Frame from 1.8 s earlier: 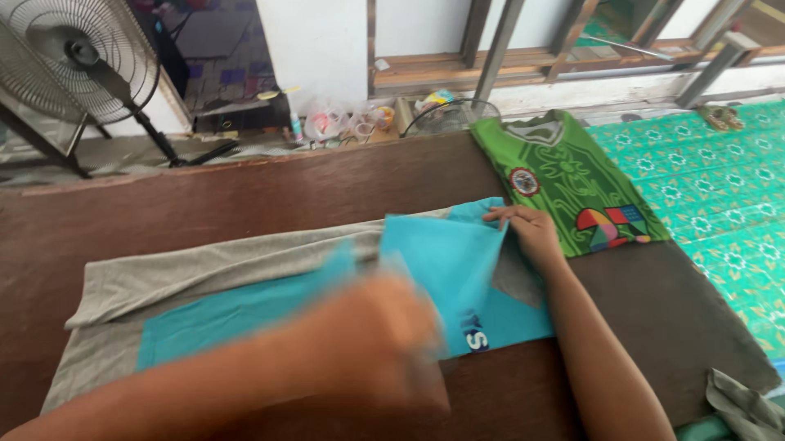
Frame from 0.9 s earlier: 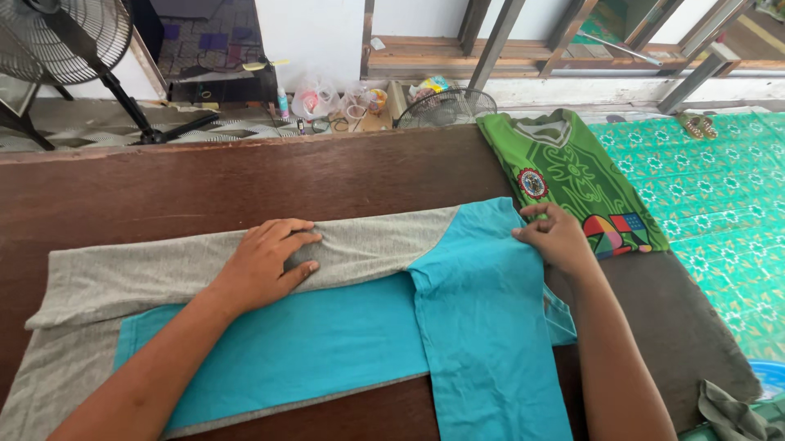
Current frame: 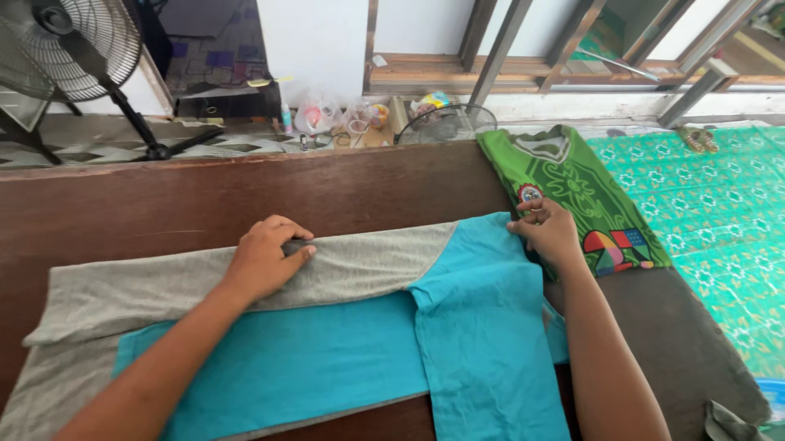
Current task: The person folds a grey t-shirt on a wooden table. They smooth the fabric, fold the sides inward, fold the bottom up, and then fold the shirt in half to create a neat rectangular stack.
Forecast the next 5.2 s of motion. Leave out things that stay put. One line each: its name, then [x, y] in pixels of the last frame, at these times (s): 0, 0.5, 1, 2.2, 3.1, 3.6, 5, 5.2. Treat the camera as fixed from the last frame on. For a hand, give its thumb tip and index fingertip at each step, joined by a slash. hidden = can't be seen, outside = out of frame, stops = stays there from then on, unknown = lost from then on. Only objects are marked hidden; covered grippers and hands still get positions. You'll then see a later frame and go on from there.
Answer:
grey shirt with turquoise sleeves: [313, 321] [312, 313] [315, 316] [317, 310] [302, 318] [299, 313] [288, 319] [289, 316]
left hand: [311, 246]/[309, 236] [318, 235]/[316, 225] [334, 277]/[336, 241] [297, 280]/[301, 235] [77, 245]/[53, 245] [49, 252]/[20, 245] [45, 243]/[71, 223] [6, 242]/[57, 219]
right hand: [509, 225]/[522, 208] [516, 207]/[524, 198] [422, 289]/[423, 222] [395, 294]/[392, 232] [274, 320]/[268, 282] [229, 292]/[224, 284] [256, 261]/[241, 249] [263, 273]/[244, 258]

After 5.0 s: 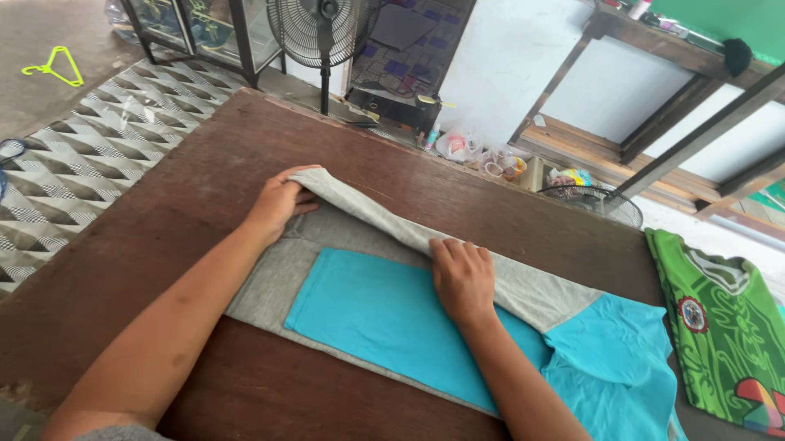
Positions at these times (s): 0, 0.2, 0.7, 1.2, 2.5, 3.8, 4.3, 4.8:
grey shirt with turquoise sleeves: [435, 312] [439, 311] [440, 314] [437, 313] [448, 311] [446, 311] [452, 312] [454, 313]
left hand: [302, 175]/[319, 167] [290, 164]/[318, 161] [314, 194]/[315, 168] [313, 201]/[313, 172] [401, 217]/[398, 211] [423, 264]/[438, 234] [359, 232]/[363, 196] [343, 220]/[336, 184]
right hand: [436, 254]/[432, 239] [435, 265]/[429, 247] [464, 250]/[458, 228] [470, 245]/[465, 229] [513, 262]/[524, 253] [517, 285]/[524, 248] [523, 289]/[530, 252] [536, 294]/[547, 258]

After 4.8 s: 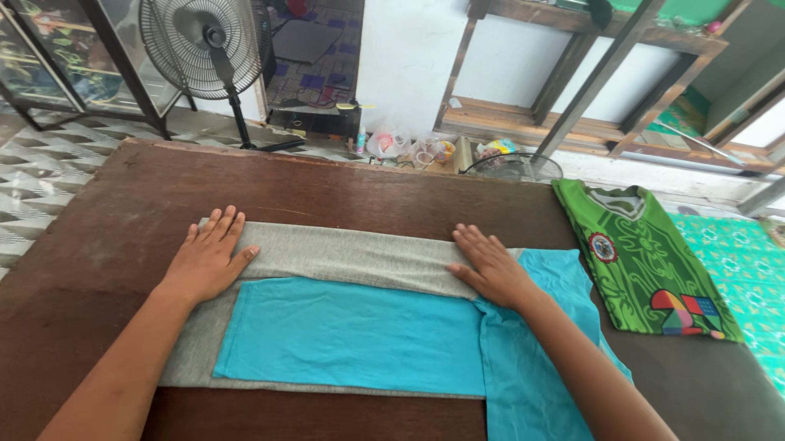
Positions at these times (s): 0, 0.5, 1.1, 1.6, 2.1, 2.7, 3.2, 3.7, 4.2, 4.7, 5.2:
left hand: [254, 249]/[238, 214] [252, 250]/[236, 215] [483, 291]/[490, 257] [489, 302]/[493, 264] [491, 321]/[492, 262] [490, 322]/[491, 263] [488, 323]/[490, 263] [519, 427]/[537, 391] [510, 417]/[516, 403] [528, 390]/[536, 380] [514, 379]/[520, 374]
right hand: [455, 269]/[459, 233] [527, 262]/[546, 233] [535, 264]/[550, 244] [526, 275]/[527, 264] [518, 280]/[520, 260] [590, 277]/[595, 278] [584, 337]/[609, 344] [586, 307]/[592, 319] stops

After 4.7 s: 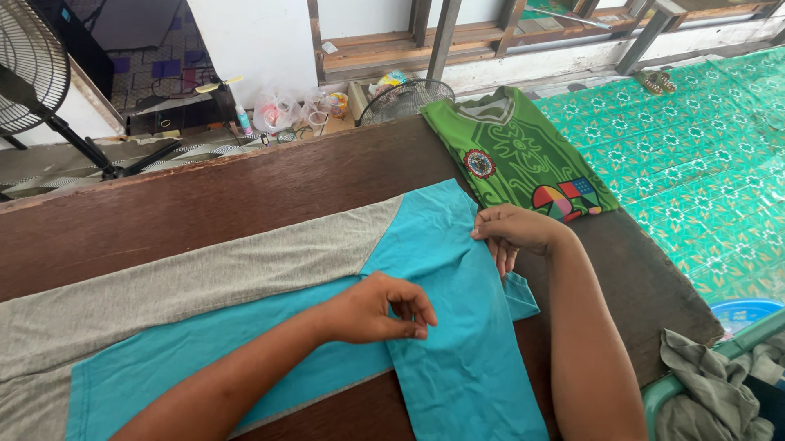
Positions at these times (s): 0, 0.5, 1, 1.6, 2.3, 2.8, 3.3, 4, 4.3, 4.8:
grey shirt with turquoise sleeves: [280, 316] [279, 315] [283, 317] [284, 319] [285, 319] [290, 316] [294, 314] [297, 295] [297, 300] [288, 308]
left hand: [424, 340]/[430, 327] [410, 334]/[416, 326] [349, 224]/[348, 206] [405, 310]/[432, 300] [355, 236]/[360, 244] [367, 227]/[363, 241] [352, 231]/[356, 212] [271, 188]/[265, 176] [277, 246]/[239, 216] [270, 257]/[254, 233]
right hand: [474, 234]/[483, 241] [475, 233]/[483, 240] [486, 221]/[474, 216] [476, 226]/[465, 220] [475, 220]/[465, 220] [476, 219]/[467, 218] [473, 219]/[466, 218] [451, 188]/[453, 186] [446, 197]/[448, 187] [355, 274]/[370, 252]

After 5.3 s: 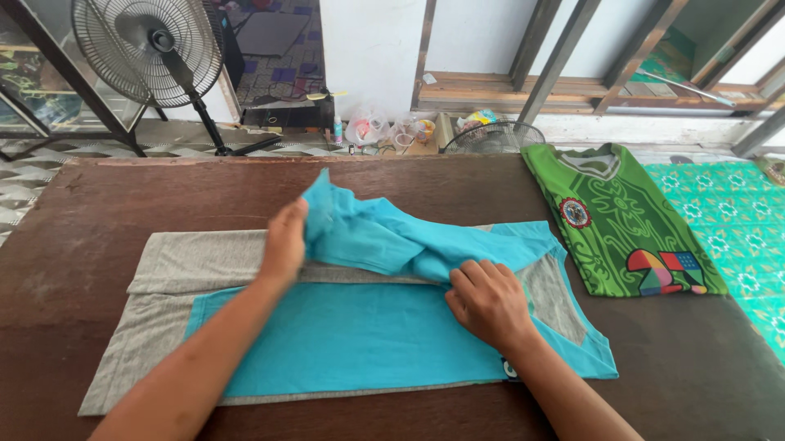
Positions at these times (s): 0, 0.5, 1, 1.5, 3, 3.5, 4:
grey shirt with turquoise sleeves: [362, 304] [365, 300] [361, 301] [362, 302] [362, 305] [364, 307] [342, 318]
left hand: [299, 203]/[313, 208] [297, 254]/[252, 210] [256, 252]/[232, 205] [249, 251]/[239, 240] [236, 241]/[217, 246] [242, 246]/[218, 254] [303, 288]/[295, 250]
right hand: [453, 287]/[456, 281] [446, 312]/[448, 301] [426, 315]/[440, 296] [444, 311]/[438, 294] [498, 251]/[535, 225] [499, 253]/[537, 226] [618, 220]/[593, 212]

